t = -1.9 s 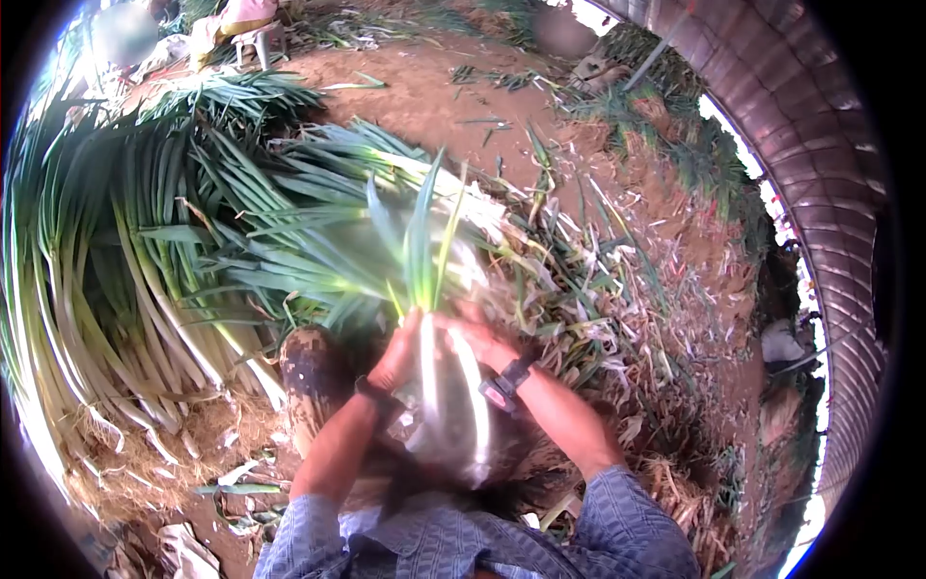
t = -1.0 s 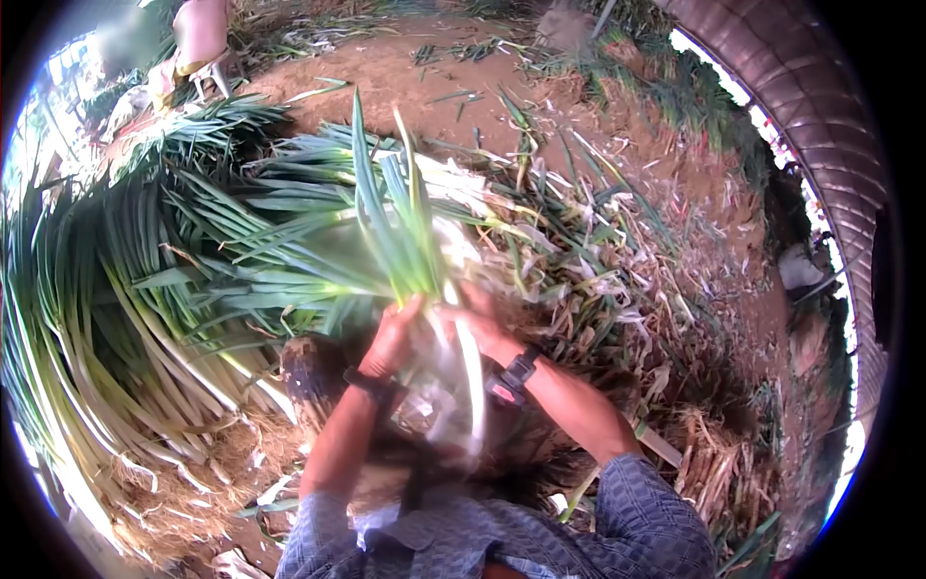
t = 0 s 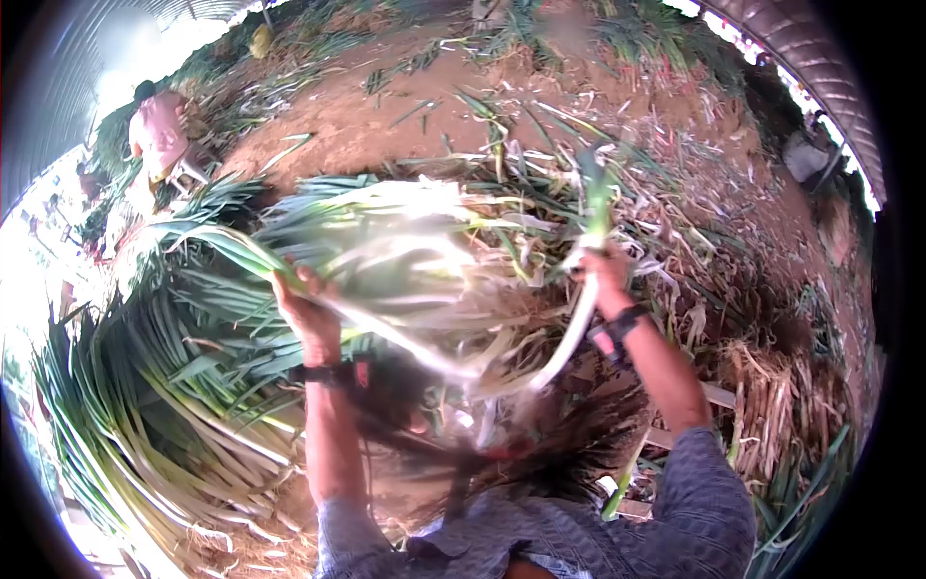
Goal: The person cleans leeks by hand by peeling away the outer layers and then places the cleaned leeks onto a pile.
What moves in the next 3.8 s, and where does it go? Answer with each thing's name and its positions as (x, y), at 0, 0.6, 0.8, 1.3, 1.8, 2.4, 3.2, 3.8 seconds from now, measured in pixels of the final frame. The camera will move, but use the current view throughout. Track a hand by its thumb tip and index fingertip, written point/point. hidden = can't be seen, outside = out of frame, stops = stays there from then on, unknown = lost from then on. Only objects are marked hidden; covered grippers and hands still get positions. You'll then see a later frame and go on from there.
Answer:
small bunch of leeks: (321, 297) (422, 267) (391, 287) (384, 296) (329, 302) (386, 335) (383, 349) (367, 359)
left hand: (277, 273)/(294, 256) (423, 238)/(435, 247) (373, 253)/(393, 250) (372, 260)/(380, 265) (322, 280)/(323, 283) (393, 320)/(397, 321) (407, 341)/(415, 351) (384, 349)/(383, 352)
right hand: (583, 250)/(588, 244) (435, 288)/(427, 276) (449, 325)/(434, 324) (449, 365)/(442, 376) (643, 268)/(647, 244) (439, 394)/(438, 394) (447, 363)/(440, 360) (515, 448)/(525, 450)

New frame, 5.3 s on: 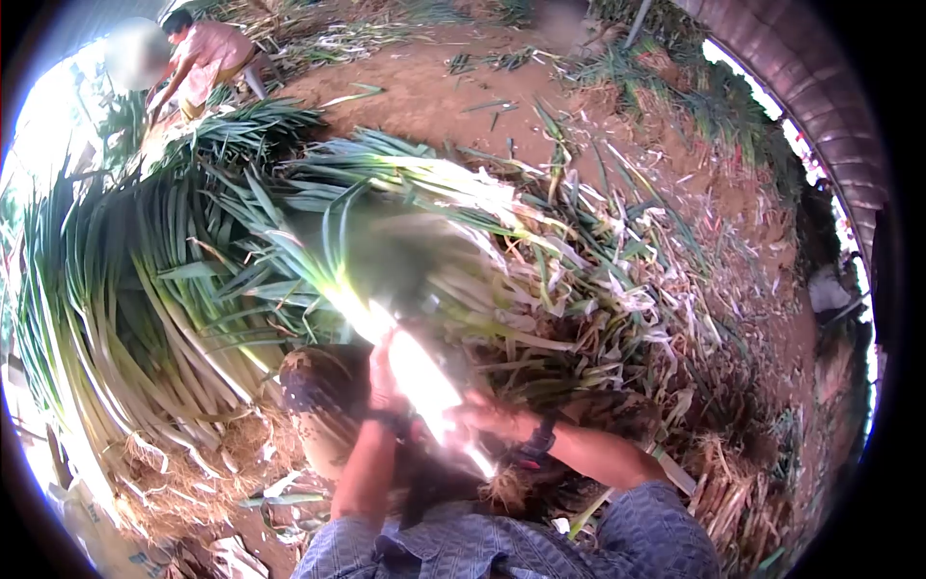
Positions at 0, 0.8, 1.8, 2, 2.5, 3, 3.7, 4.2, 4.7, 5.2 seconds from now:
small bunch of leeks: (379, 330) (405, 329) (390, 334) (389, 335) (401, 342) (424, 333) (213, 315) (53, 392) (51, 404) hidden
strip of outer leek leaf: hidden hidden (391, 286) (365, 272) (572, 302) hidden hidden hidden hidden hidden
left hand: (390, 328)/(410, 321) (410, 317)/(418, 316) (432, 369)/(434, 363) (429, 369)/(437, 363) (433, 362)/(439, 355) (468, 387)/(478, 368) (308, 460)/(264, 358) (73, 419)/(51, 398) (67, 417)/(50, 406) (271, 281)/(290, 301)
right hand: (443, 421)/(433, 399) (650, 386)/(653, 364) (385, 280)/(387, 258) (354, 269)/(360, 265) (599, 275)/(590, 266) (493, 325)/(471, 328) (190, 423)/(202, 208) (327, 363)/(317, 309) (362, 381)/(352, 347) (457, 333)/(453, 324)

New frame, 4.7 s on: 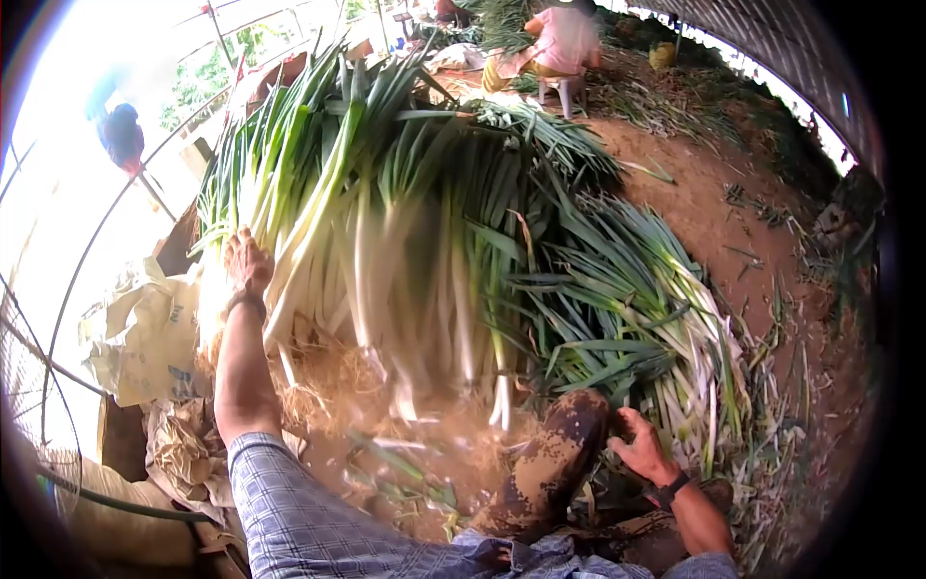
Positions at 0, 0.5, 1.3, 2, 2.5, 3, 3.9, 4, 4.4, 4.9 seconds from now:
leafy bunch of leeks: hidden (663, 389) (663, 389) (660, 382) (668, 382) (721, 414) (790, 362) (765, 346) (720, 340) (720, 336)
left hand: (260, 250)/(244, 224) (641, 338)/(637, 360) (714, 334)/(716, 347) (728, 390)/(726, 400) (715, 433)/(716, 433) (711, 470)/(716, 467) (813, 353)/(809, 337) (790, 338)/(786, 325) (737, 326)/(737, 319) (731, 306)/(736, 313)
right hand: (612, 440)/(621, 412) (671, 444)/(671, 436) (675, 431)/(687, 416) (660, 430)/(667, 422) (675, 433)/(683, 425) (754, 478)/(761, 468) (737, 545)/(747, 535) (744, 527)/(758, 514) (700, 467)/(700, 456) (695, 431)/(710, 396)

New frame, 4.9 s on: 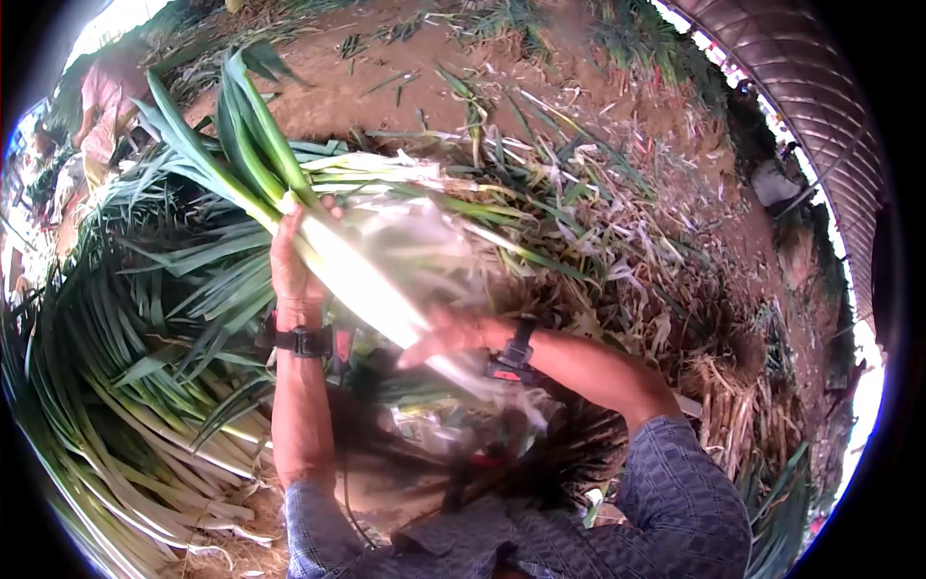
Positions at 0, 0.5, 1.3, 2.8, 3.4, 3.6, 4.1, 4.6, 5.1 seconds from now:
leafy bunch of leeks: (318, 243) (364, 269) (336, 277) (333, 279) (355, 267) (362, 277) (405, 304) (462, 366) hidden
left hand: (290, 205)/(317, 194) (379, 243)/(380, 241) (328, 229)/(324, 232) (305, 234)/(303, 240) (333, 237)/(331, 237) (361, 247)/(356, 245) (416, 317)/(420, 306) (455, 532)/(435, 464) unknown
right hand: (405, 357)/(395, 290) (430, 362)/(425, 326) (452, 379)/(467, 383) (424, 412)/(410, 385) (557, 326)/(560, 287) (472, 347)/(479, 349) (494, 335)/(476, 306) (470, 333)/(447, 311) (266, 494)/(219, 426)

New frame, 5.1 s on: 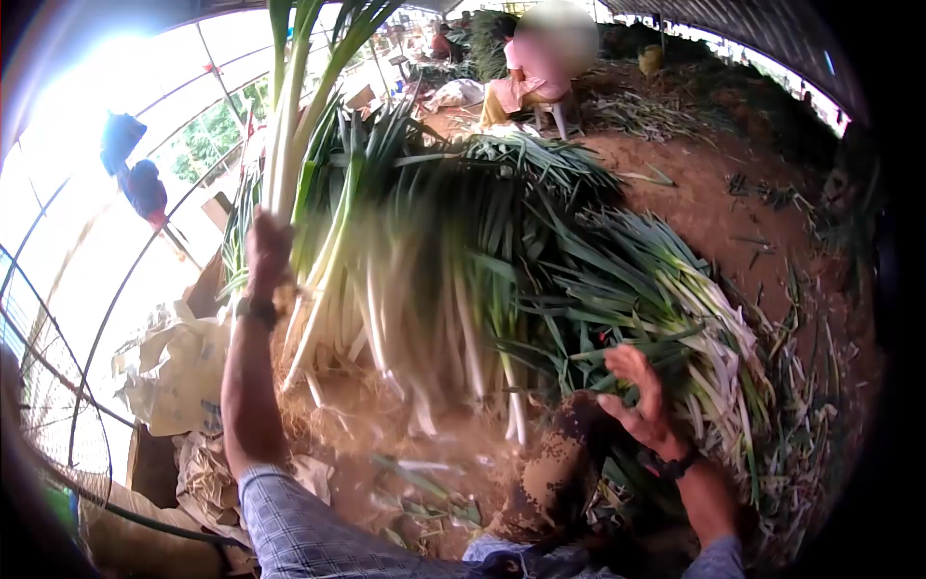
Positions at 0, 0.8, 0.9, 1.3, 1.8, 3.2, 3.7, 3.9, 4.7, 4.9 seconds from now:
leafy bunch of leeks: (282, 166) (268, 269) (268, 269) (268, 269) hidden hidden hidden hidden hidden hidden
left hand: (301, 240)/(283, 226) (335, 314)/(320, 296) (402, 357)/(397, 341) (640, 424)/(641, 392) (649, 403)/(641, 395) outside outside outside (214, 391)/(223, 405) (236, 353)/(240, 366)
right hand: (604, 403)/(623, 348) (659, 443)/(667, 417) (678, 442)/(683, 416) (711, 483)/(718, 466) (711, 450)/(710, 442) (752, 464)/(748, 451) (568, 314)/(576, 302) (515, 319)/(525, 309) (384, 261)/(424, 270) (391, 254)/(432, 267)

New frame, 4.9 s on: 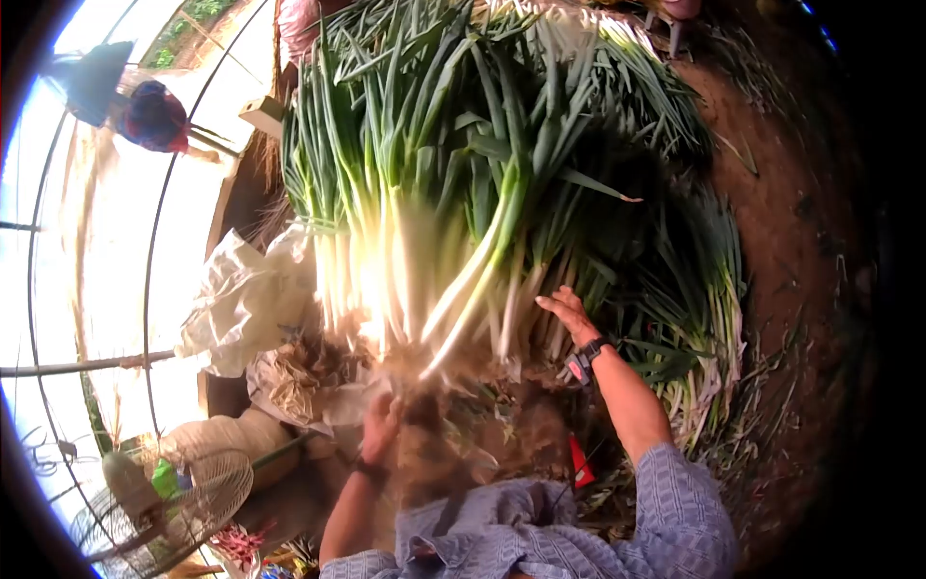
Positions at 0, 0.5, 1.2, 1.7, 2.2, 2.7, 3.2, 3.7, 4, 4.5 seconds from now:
large bundle of leeks: (412, 232) (417, 232) (405, 236) (380, 215) (333, 200) (326, 193) (328, 178) (321, 179) (323, 174) (321, 195)
left hand: (398, 399)/(392, 393) (390, 260)/(355, 248) (386, 264)/(360, 247) (350, 250)/(341, 235) (302, 209)/(293, 196) (290, 207)/(282, 198) (293, 183)/(284, 179) (298, 194)/(275, 181) (296, 187)/(280, 179) (290, 210)/(273, 198)
right hand: (541, 299)/(562, 288) (532, 264)/(527, 261) (478, 274)/(490, 266) (426, 250)/(437, 240) (305, 198)/(322, 195) (306, 200)/(323, 197) (302, 180)/(315, 185) (301, 182)/(309, 178) (295, 177)/(312, 173) (305, 193)/(335, 178)

